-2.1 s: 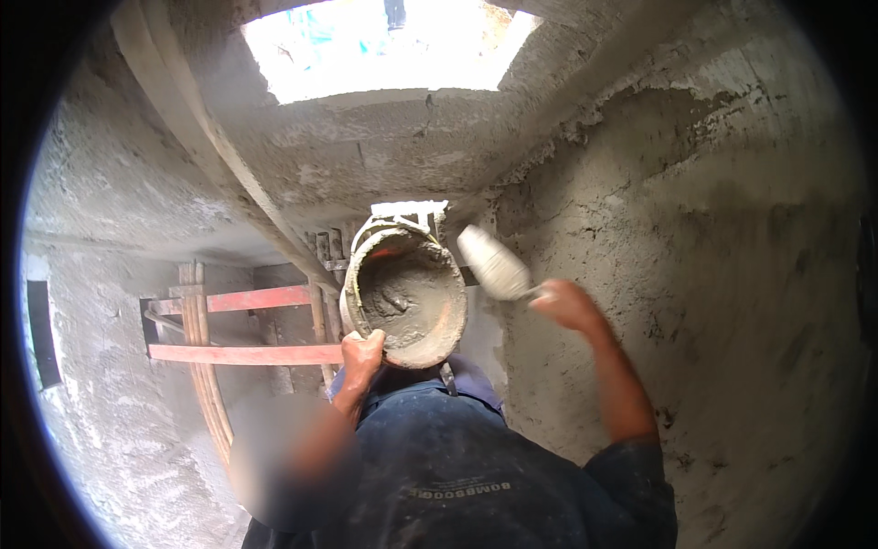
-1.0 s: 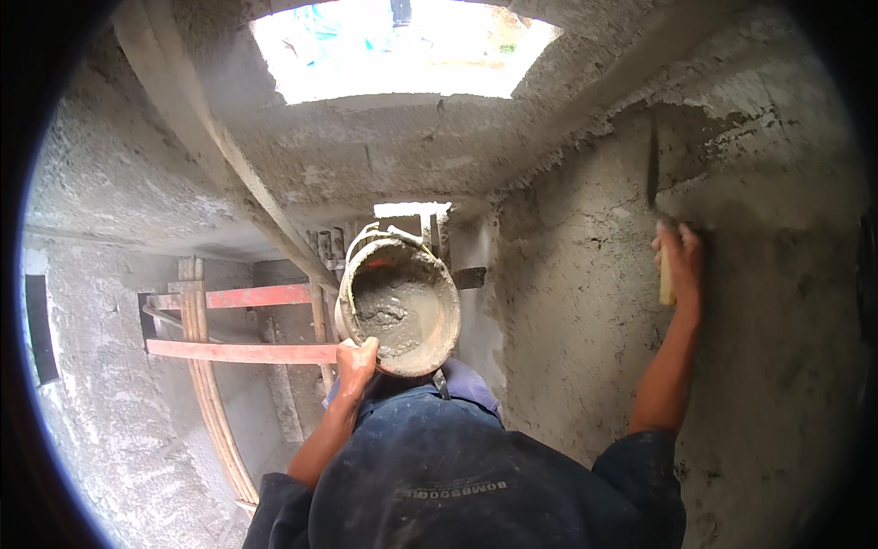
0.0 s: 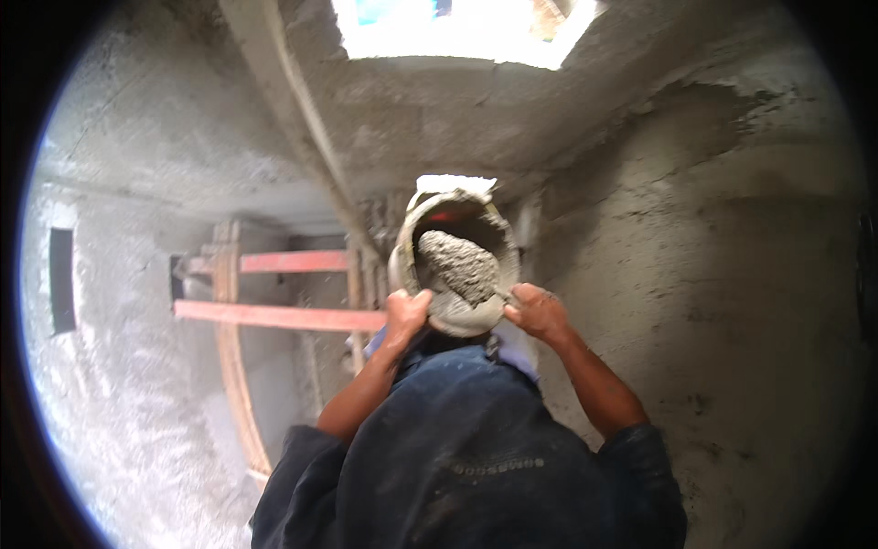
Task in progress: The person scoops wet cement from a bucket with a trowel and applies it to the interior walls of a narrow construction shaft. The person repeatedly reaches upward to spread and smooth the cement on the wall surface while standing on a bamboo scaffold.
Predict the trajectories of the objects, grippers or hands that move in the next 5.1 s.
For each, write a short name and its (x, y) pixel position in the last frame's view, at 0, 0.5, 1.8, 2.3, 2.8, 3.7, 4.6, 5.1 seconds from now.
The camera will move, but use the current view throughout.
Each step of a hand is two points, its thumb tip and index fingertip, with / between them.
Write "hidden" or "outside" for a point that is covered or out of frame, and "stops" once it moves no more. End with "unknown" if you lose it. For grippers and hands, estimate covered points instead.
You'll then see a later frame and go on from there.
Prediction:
wooden-handled steel trowel: (477, 279) (689, 112) (483, 269) (496, 274) (456, 278) hidden (492, 245) (705, 177)
right hand: (507, 307)/(515, 297) (715, 164)/(698, 158) (498, 275)/(500, 270) (521, 285)/(523, 284) (493, 305)/(501, 297) (853, 201)/(846, 213) (515, 289)/(526, 274) (730, 211)/(722, 215)

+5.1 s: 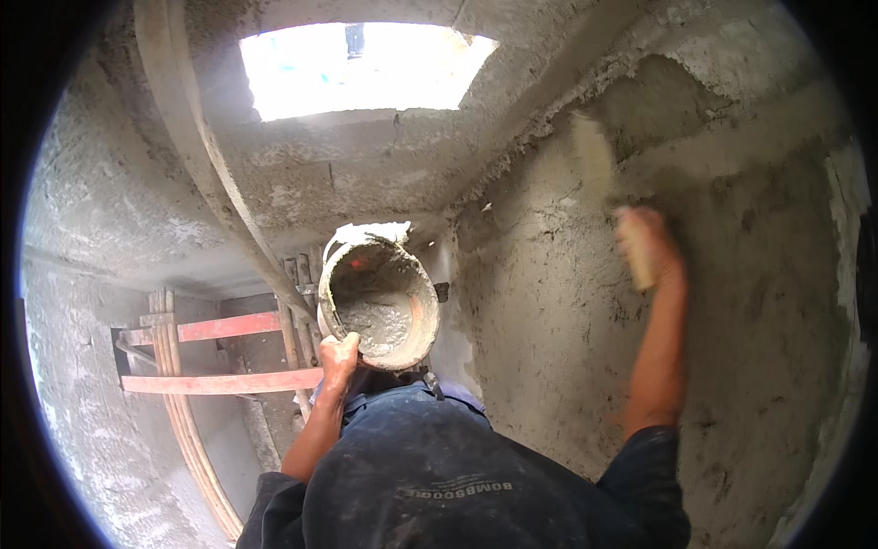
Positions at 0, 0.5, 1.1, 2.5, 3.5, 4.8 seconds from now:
wooden-handled steel trowel: (604, 185) (451, 318) (407, 287) (422, 295) (467, 289) (628, 197)
right hand: (632, 212)/(626, 217) (490, 325)/(494, 316) (450, 321)/(454, 304) (452, 332)/(457, 314) (504, 313)/(514, 301) (634, 195)/(629, 204)

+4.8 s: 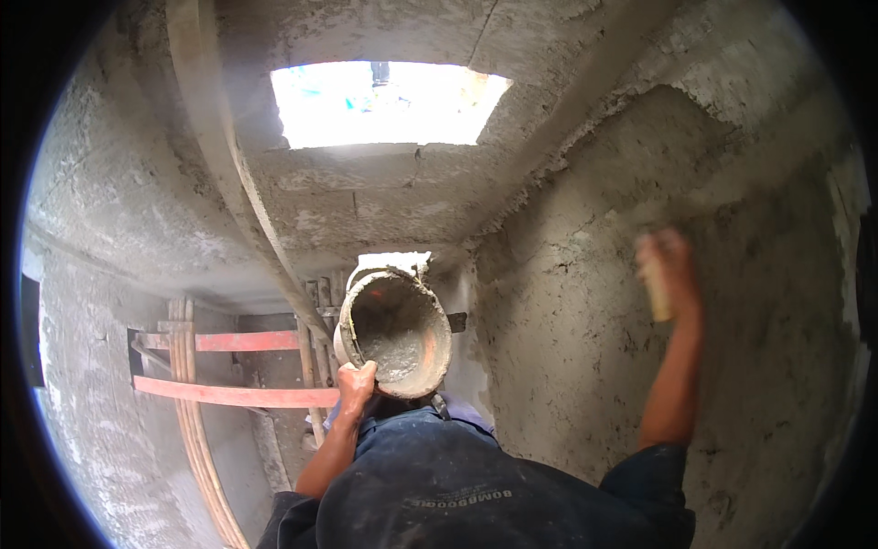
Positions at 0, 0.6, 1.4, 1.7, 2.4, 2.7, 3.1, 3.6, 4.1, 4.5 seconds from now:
cement-caked white bucket: (394, 332) (407, 334) (407, 333) (412, 341) (406, 345) (415, 352) (401, 347) (406, 345) stops
wooden-handled steel trowel: (642, 236) (447, 318) (616, 253) (433, 349) (416, 378) (433, 347) (392, 374) (411, 376) (410, 377) (452, 323)
left hand: (369, 364)/(369, 375) (378, 364)/(371, 379) (380, 363)/(375, 378) (385, 373)/(378, 386) (379, 377)/(372, 393) (386, 378)/(375, 393) (377, 383)/(371, 397) (376, 376)/(374, 386) (378, 376)/(371, 389) (385, 374)/(378, 385)
right hand: (647, 233)/(643, 242) (470, 358)/(479, 345) (623, 303)/(620, 300) (449, 353)/(455, 349) (443, 388)/(443, 383) (449, 364)/(452, 363) (404, 390)/(410, 394) (439, 391)/(445, 389) (439, 390)/(437, 393) (487, 337)/(489, 331)

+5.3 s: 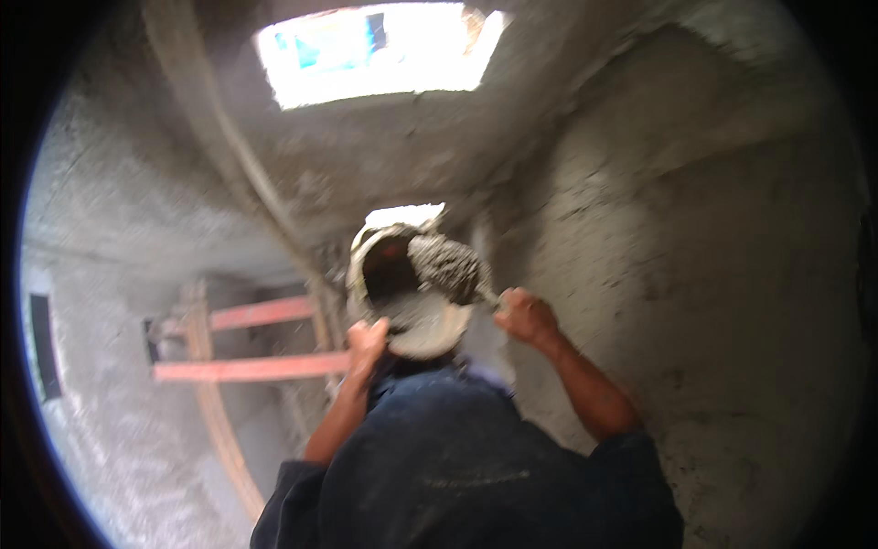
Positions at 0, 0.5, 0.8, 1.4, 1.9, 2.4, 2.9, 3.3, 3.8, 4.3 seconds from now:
cement-caked white bucket: (413, 291) (405, 283) (411, 278) (413, 253) (454, 240) (438, 221) (396, 237) (407, 229) (496, 218) (460, 221)
wooden-handled steel trowel: (462, 277) (640, 48) (838, 158) (486, 267) (458, 301) (526, 222) (762, 15) (662, 240) (515, 269) (590, 169)
left hand: (382, 322)/(378, 335) (377, 316)/(379, 326) (385, 295)/(382, 290) (405, 246)/(389, 252) (424, 220)/(417, 221) (400, 218)/(399, 211) (369, 239)/(364, 230) (388, 225)/(374, 238) (460, 228)/(450, 229) (434, 223)/(420, 239)
right hand: (499, 316)/(510, 303) (697, 127)/(680, 116) (834, 167)/(824, 171) (513, 297)/(519, 286) (456, 318)/(459, 302) (574, 270)/(583, 256) (790, 57)/(775, 65) (677, 288)/(680, 305) (513, 275)/(518, 276) (638, 231)/(647, 216)

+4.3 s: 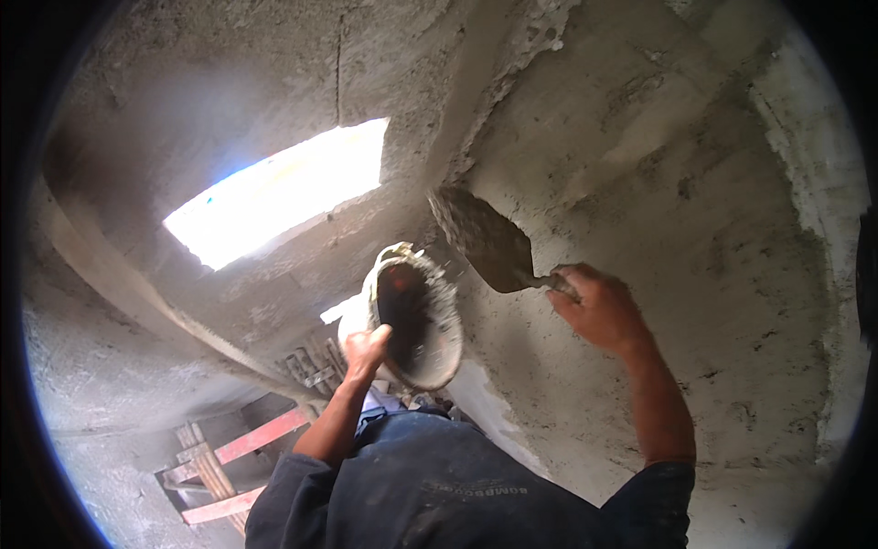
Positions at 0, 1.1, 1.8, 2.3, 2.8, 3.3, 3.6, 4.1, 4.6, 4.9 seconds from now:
cement-caked white bucket: (406, 318) (398, 327) (364, 345) (345, 334) (387, 313) (393, 298) (359, 331) (351, 328) (406, 317) (422, 312)
wooden-handled steel trowel: (501, 255) (432, 345) (481, 135) (724, 94) (427, 322) (453, 255) (553, 134) (723, 264) (443, 340) (466, 279)
left hand: (385, 329)/(378, 346) (382, 351)/(372, 361) (344, 360)/(341, 375) (324, 345)/(320, 363) (373, 335)/(369, 337) (359, 311)/(359, 318) (337, 337)/(332, 335) (330, 337)/(327, 348) (386, 341)/(382, 339) (392, 322)/(387, 337)
right hand: (557, 294)/(561, 274) (441, 354)/(448, 350) (567, 189)/(551, 167) (712, 111)/(705, 131) (431, 329)/(445, 327) (496, 289)/(501, 271) (612, 169)/(600, 161) (721, 249)/(718, 257) (439, 345)/(447, 335) (495, 316)/(507, 301)

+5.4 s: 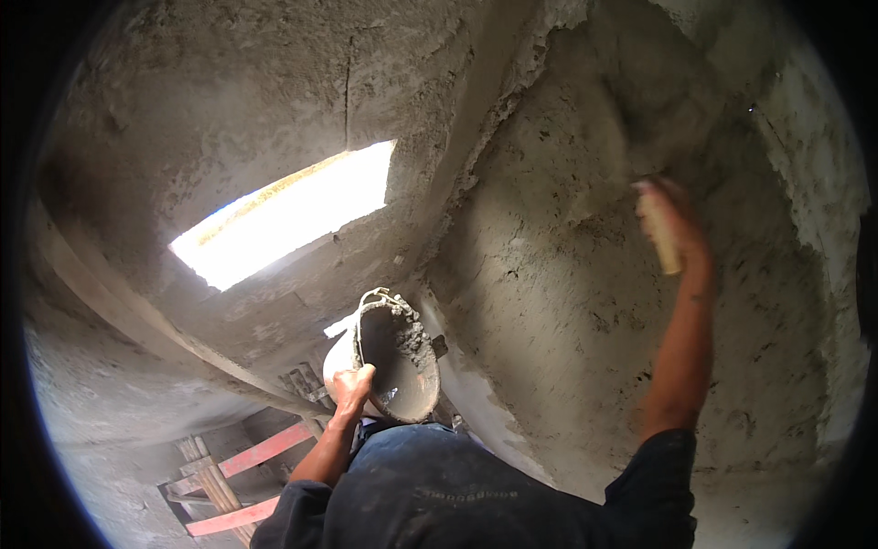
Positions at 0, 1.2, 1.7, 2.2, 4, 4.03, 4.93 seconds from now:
cement-caked white bucket: (386, 361) (412, 328) (417, 333) (390, 329) (422, 330) (424, 332) (419, 358)
wooden-handled steel trowel: (637, 165) (433, 338) (437, 361) (443, 322) (461, 344) (468, 340) (481, 344)
left hand: (367, 368)/(363, 385) (378, 333)/(383, 334) (394, 341)/(397, 344) (359, 345)/(357, 347) (406, 331)/(397, 336) (408, 333)/(399, 337) (392, 369)/(391, 378)
right hand: (647, 186)/(644, 201) (440, 350)/(442, 349) (446, 372)/(451, 369) (483, 356)/(493, 348) (467, 356)/(469, 356) (467, 357)/(470, 357) (505, 383)/(513, 376)

